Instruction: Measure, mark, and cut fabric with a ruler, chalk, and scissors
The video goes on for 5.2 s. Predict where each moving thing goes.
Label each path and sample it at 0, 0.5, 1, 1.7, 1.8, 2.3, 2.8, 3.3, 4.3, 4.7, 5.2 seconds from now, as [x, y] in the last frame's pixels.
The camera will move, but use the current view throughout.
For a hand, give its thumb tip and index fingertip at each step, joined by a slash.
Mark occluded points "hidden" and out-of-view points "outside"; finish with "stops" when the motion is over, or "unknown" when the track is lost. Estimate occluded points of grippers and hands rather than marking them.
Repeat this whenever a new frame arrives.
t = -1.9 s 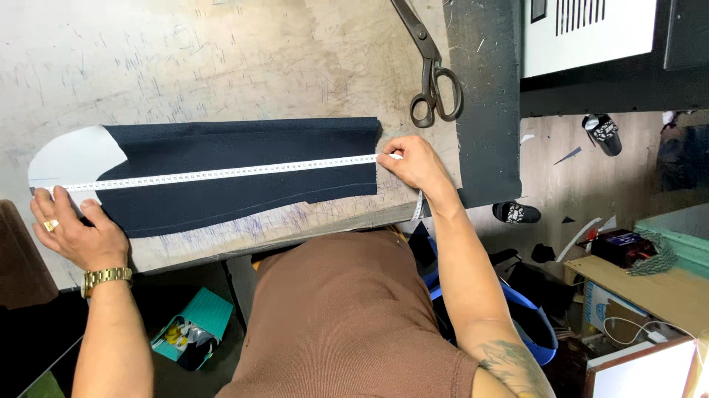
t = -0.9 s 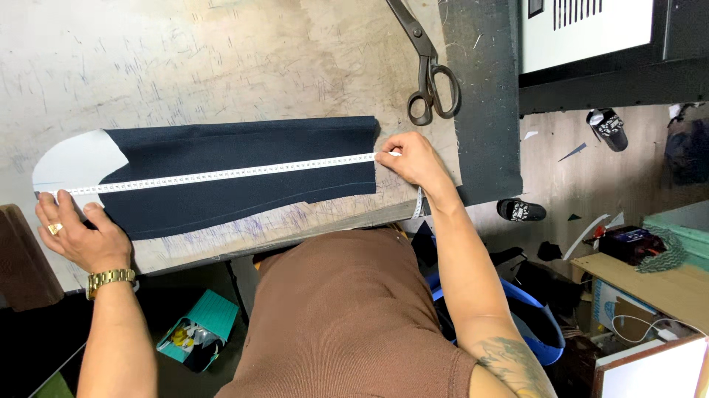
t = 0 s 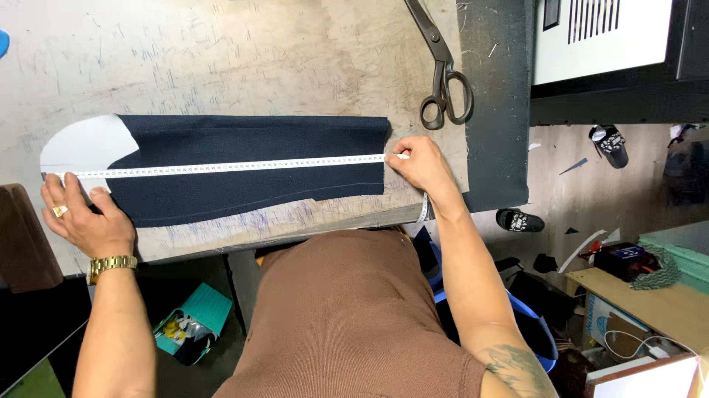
navy fabric sleeve piece: [227, 166] [227, 166] [227, 166] [227, 166] [227, 166] [227, 166] [227, 166] [240, 166] [188, 76] [175, 106] [154, 97]
white and yellow measuring tape: [230, 167] [231, 166] [231, 167] [232, 169] [231, 169] [263, 154] outside outside outside stops
left hand: [96, 191]/[71, 175] [96, 192]/[72, 175] [97, 192]/[74, 175] [98, 192]/[75, 174] [98, 191]/[76, 174] [246, 196]/[275, 165] outside outside [86, 149]/[61, 132] [178, 158]/[175, 135] [225, 41]/[226, 22]
right hand: [388, 157]/[394, 163] [387, 157]/[394, 162] [388, 157]/[394, 162] [387, 158]/[395, 163] [388, 157]/[394, 163] [298, 226]/[291, 225] [373, 130]/[399, 113] [375, 139]/[400, 135] [322, 121]/[333, 118] [299, 177]/[304, 164] [264, 214]/[262, 202]

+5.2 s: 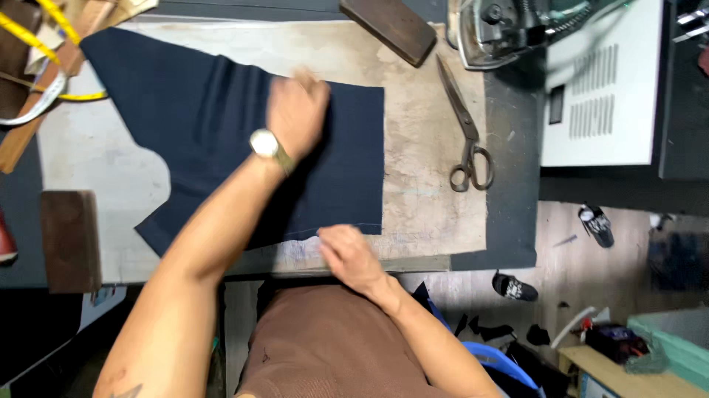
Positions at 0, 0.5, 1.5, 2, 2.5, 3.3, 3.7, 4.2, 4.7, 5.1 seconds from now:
navy fabric sleeve piece: [238, 138] [253, 159] [263, 155] stops
wooden ruler: [50, 80] [50, 80] outside outside [175, 125] [380, 138] [385, 141] [394, 152] stops
blue tailor's chalk: hidden hidden hidden hidden [373, 171] [398, 217] [407, 236] [379, 271] stops
left hand: [313, 105]/[317, 92] [139, 246]/[142, 238] [19, 140]/[4, 139] outside [238, 264]/[233, 262] [376, 204]/[373, 164] [383, 191]/[382, 148] stops
right hand: [318, 247]/[317, 236] [253, 240]/[250, 231] [90, 86]/[85, 56] [48, 75]/[72, 77] [364, 168]/[362, 173] unknown

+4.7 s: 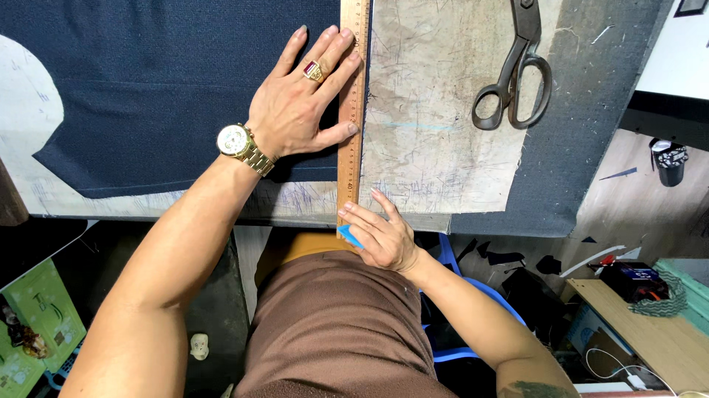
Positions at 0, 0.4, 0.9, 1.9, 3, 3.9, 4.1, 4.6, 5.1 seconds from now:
wooden ruler: [352, 80] [354, 75] [353, 76] [353, 79] [353, 80] [353, 80] [353, 80] [354, 60] [347, 43]
blue tailor's chalk: [350, 234] [350, 233] [350, 233] [349, 234] [349, 233] [349, 232] [349, 233] [361, 226] [403, 127]
left hand: [358, 125]/[360, 55] [357, 124]/[360, 54] [358, 123]/[362, 53] [359, 123]/[362, 56] [359, 124]/[361, 53] [357, 121]/[361, 56] [358, 126]/[362, 55] [347, 153]/[361, 44] [341, 152]/[354, 51]
right hand: [351, 242]/[352, 230] [354, 240]/[352, 229] [353, 238]/[352, 228] [350, 239]/[352, 229] [351, 236]/[352, 229] [349, 235]/[351, 227] [348, 237]/[351, 229] [359, 227]/[351, 214] [410, 120]/[393, 114]

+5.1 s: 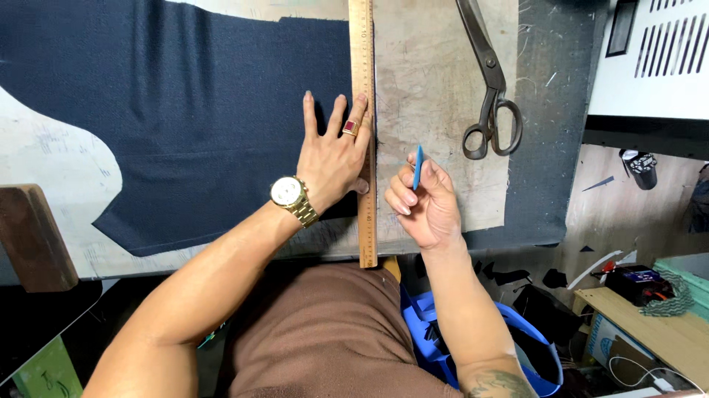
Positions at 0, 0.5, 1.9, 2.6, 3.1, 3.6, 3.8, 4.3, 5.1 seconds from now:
wooden ruler: [364, 111] [359, 101] [359, 117] [363, 128] [368, 166] [369, 165] [369, 187] [301, 186] [259, 212]
blue tailor's chalk: [418, 168] [391, 16] [382, 101] [383, 205] [458, 221] [389, 274] [386, 289] [329, 307] [396, 238]
left hand: [363, 193]/[368, 115] [361, 157]/[366, 111] [359, 143]/[367, 113] [362, 181]/[363, 124] [441, 278]/[439, 261] [379, 238]/[357, 233] [360, 276]/[337, 274] [308, 207]/[306, 201] [254, 214]/[264, 201]
right hand: [423, 163]/[408, 159] [391, 17]/[389, 36] [382, 106]/[383, 118] [381, 212]/[383, 224] [455, 230]/[447, 241] [390, 274]/[392, 280] [389, 287]/[394, 294] [329, 308]/[333, 308] [393, 241]/[391, 240]

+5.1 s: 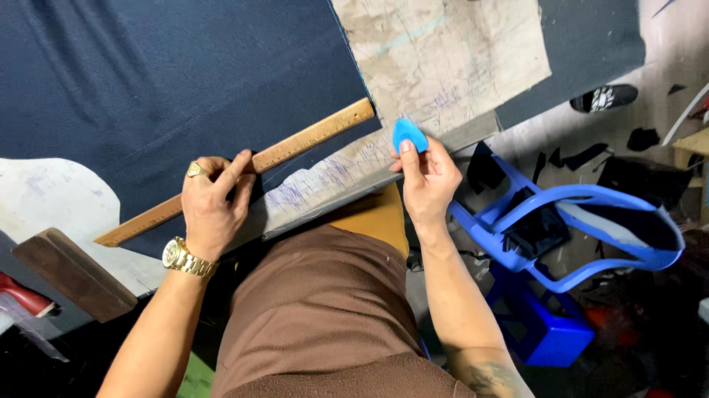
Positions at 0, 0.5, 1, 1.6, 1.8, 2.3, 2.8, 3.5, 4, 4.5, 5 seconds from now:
wooden ruler: [246, 168] [254, 162] [249, 164] [247, 165] [247, 164] [246, 160] [202, 121] outside outside stops
blue tailor's chalk: [409, 136] [410, 136] [367, 129] [367, 128] [367, 127] [366, 126] [392, 141] [339, 0] outside outside outside
left hand: [248, 175]/[248, 155] [250, 171]/[250, 150] [251, 172]/[250, 151] [249, 172]/[250, 151] [250, 172]/[249, 150] [248, 170]/[245, 148] [200, 138]/[193, 114] outside outside outside outside
right hand: [405, 141]/[404, 142] [408, 144]/[408, 141] [368, 134]/[371, 132] [369, 132]/[371, 131] [369, 132]/[370, 131] [368, 130]/[369, 129] [391, 147]/[391, 146] [341, 6]/[342, 12] outside outside outside

